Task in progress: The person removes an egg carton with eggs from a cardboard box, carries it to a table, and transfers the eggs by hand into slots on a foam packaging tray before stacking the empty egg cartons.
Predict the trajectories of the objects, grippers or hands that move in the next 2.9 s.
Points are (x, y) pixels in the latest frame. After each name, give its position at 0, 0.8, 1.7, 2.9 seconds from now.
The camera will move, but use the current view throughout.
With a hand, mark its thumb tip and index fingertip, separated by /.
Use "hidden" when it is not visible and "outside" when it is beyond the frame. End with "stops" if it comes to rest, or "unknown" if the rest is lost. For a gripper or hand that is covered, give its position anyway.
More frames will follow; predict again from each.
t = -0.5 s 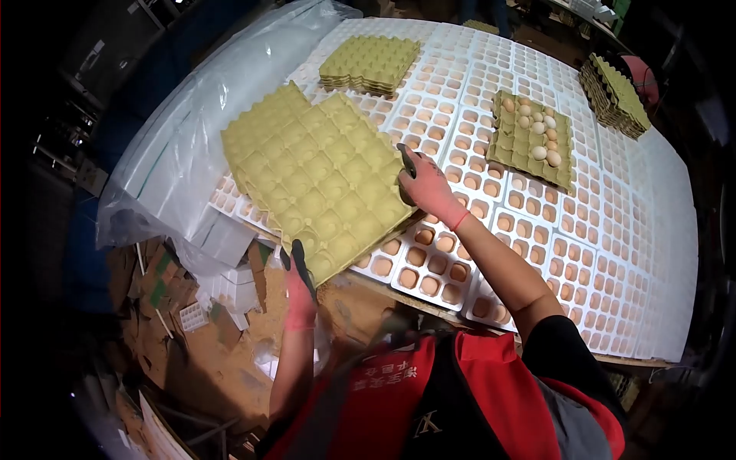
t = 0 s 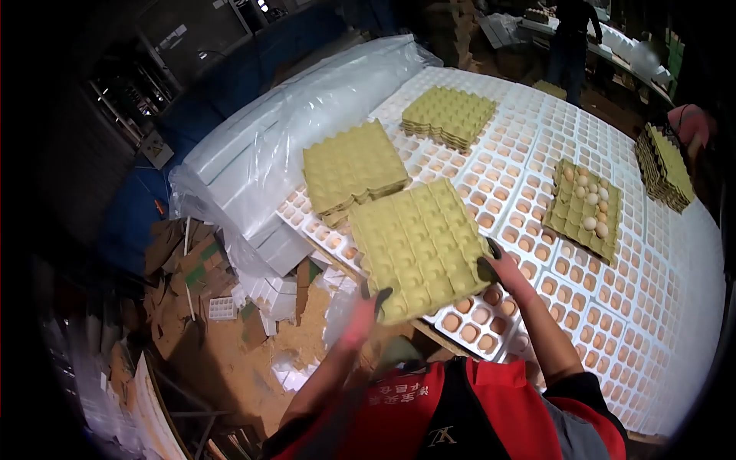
stack of green egg cartons: (421, 250) (342, 150) (339, 152) (432, 78)
left hand: (388, 289)/(380, 272) (306, 129)/(315, 121) (299, 164)/(307, 162) (309, 207)/(318, 200)
right hand: (479, 256)/(485, 234) (336, 186)/(348, 176) (380, 154)/(382, 152) (407, 175)/(412, 174)

